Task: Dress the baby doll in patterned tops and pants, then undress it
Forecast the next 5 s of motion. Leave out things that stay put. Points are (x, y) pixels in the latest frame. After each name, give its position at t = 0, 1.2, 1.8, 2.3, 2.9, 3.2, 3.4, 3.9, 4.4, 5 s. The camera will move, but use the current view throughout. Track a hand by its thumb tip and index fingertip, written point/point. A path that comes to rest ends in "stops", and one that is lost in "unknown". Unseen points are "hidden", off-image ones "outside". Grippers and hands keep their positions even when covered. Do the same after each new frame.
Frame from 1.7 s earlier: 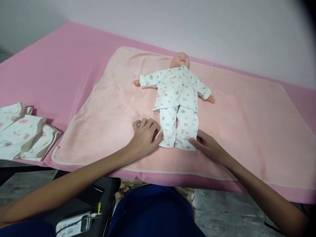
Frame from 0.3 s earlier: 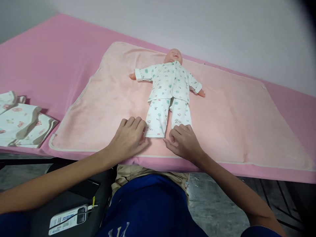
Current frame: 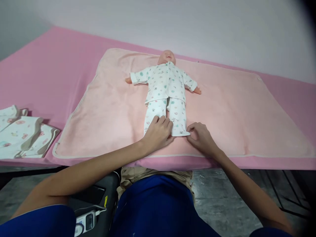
left hand: (174, 136)/(168, 130) (165, 83)/(163, 80) (166, 87)/(164, 88) (166, 84)/(163, 86) (167, 84)/(165, 87) (169, 85)/(166, 87) (168, 84)/(164, 87) (166, 85)/(164, 83) (166, 77)/(163, 76) (166, 79)/(162, 78)
right hand: (189, 136)/(190, 132) (179, 88)/(186, 91) (172, 85)/(171, 86) (168, 84)/(171, 82) (169, 85)/(172, 83) (167, 86)/(172, 84) (168, 84)/(171, 86) (168, 88)/(173, 87) (169, 98)/(168, 101) (170, 75)/(170, 76)

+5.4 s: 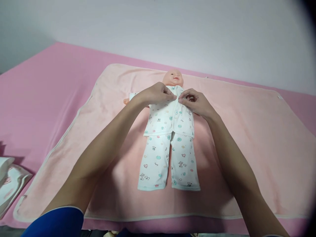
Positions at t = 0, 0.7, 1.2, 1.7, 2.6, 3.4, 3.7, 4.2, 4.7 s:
left hand: (175, 101)/(166, 102) (173, 101)/(169, 103) (178, 100)/(166, 102) (170, 103)/(170, 103) (172, 101)/(170, 102) (178, 98)/(169, 103) (176, 98)/(171, 102) (174, 97)/(171, 96) (173, 86)/(174, 87)
right hand: (177, 101)/(180, 99) (176, 101)/(178, 96) (174, 101)/(183, 98) (177, 101)/(180, 98) (176, 100)/(179, 97) (175, 102)/(180, 100) (176, 96)/(178, 102) (178, 97)/(179, 100) (176, 88)/(178, 87)

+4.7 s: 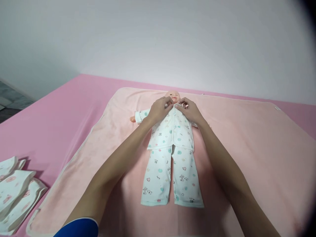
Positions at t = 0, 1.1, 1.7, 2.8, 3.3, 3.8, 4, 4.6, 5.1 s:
left hand: (173, 105)/(173, 106) (175, 106)/(174, 108) (172, 107)/(171, 107) (172, 108)/(173, 108) (153, 108)/(151, 106) unknown
right hand: (175, 106)/(177, 105) (172, 110)/(175, 107) (172, 110)/(174, 105) (175, 110)/(177, 110) (195, 117)/(197, 115) (204, 117)/(207, 121) (208, 120)/(212, 121) (175, 131)/(178, 131) (173, 129)/(177, 129)

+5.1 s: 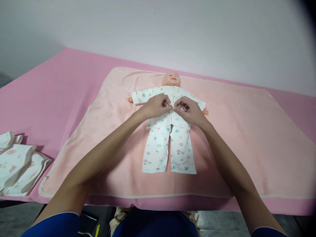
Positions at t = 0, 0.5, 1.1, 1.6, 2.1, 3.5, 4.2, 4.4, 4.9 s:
left hand: (170, 108)/(168, 107) (172, 108)/(168, 108) (172, 99)/(169, 101) (174, 95)/(164, 99) (174, 95)/(168, 100) (173, 86)/(170, 89) (172, 88)/(170, 88) (173, 91)/(170, 88) (169, 123)/(164, 116)
right hand: (172, 108)/(175, 109) (172, 108)/(174, 108) (172, 97)/(175, 95) (172, 98)/(176, 99) (171, 97)/(178, 99) (174, 83)/(177, 89) (175, 88)/(176, 90) (179, 92)/(180, 92) (176, 120)/(178, 119)

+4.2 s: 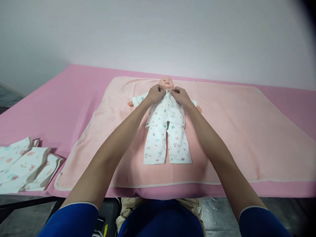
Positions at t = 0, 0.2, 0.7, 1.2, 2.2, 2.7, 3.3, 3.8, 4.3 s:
white baby top with teal print: (167, 107) (167, 107) (166, 103) (167, 100) (164, 102) stops
white baby pants with teal print: (167, 142) (167, 142) (167, 142) (167, 142) (167, 136) (167, 144) (169, 153) (170, 163) (171, 181)
left hand: (166, 90)/(164, 91) (167, 92)/(164, 90) (166, 121)/(160, 114) (143, 109)/(141, 114) (164, 122)/(159, 113) (164, 142)/(156, 125) (161, 164)/(159, 132) (160, 163)/(157, 143) (157, 178)/(149, 169)
right hand: (169, 90)/(170, 91) (172, 93)/(173, 93) (172, 117)/(173, 117) (192, 108)/(197, 115) (175, 123)/(181, 114) (173, 140)/(181, 125) (181, 159)/(180, 129) (180, 160)/(184, 146) (186, 171)/(193, 173)

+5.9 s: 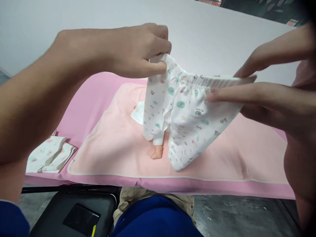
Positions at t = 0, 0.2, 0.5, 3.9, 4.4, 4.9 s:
white baby pants with teal print: (185, 110) (185, 117) (182, 112) (86, 96) (52, 121) (51, 120)

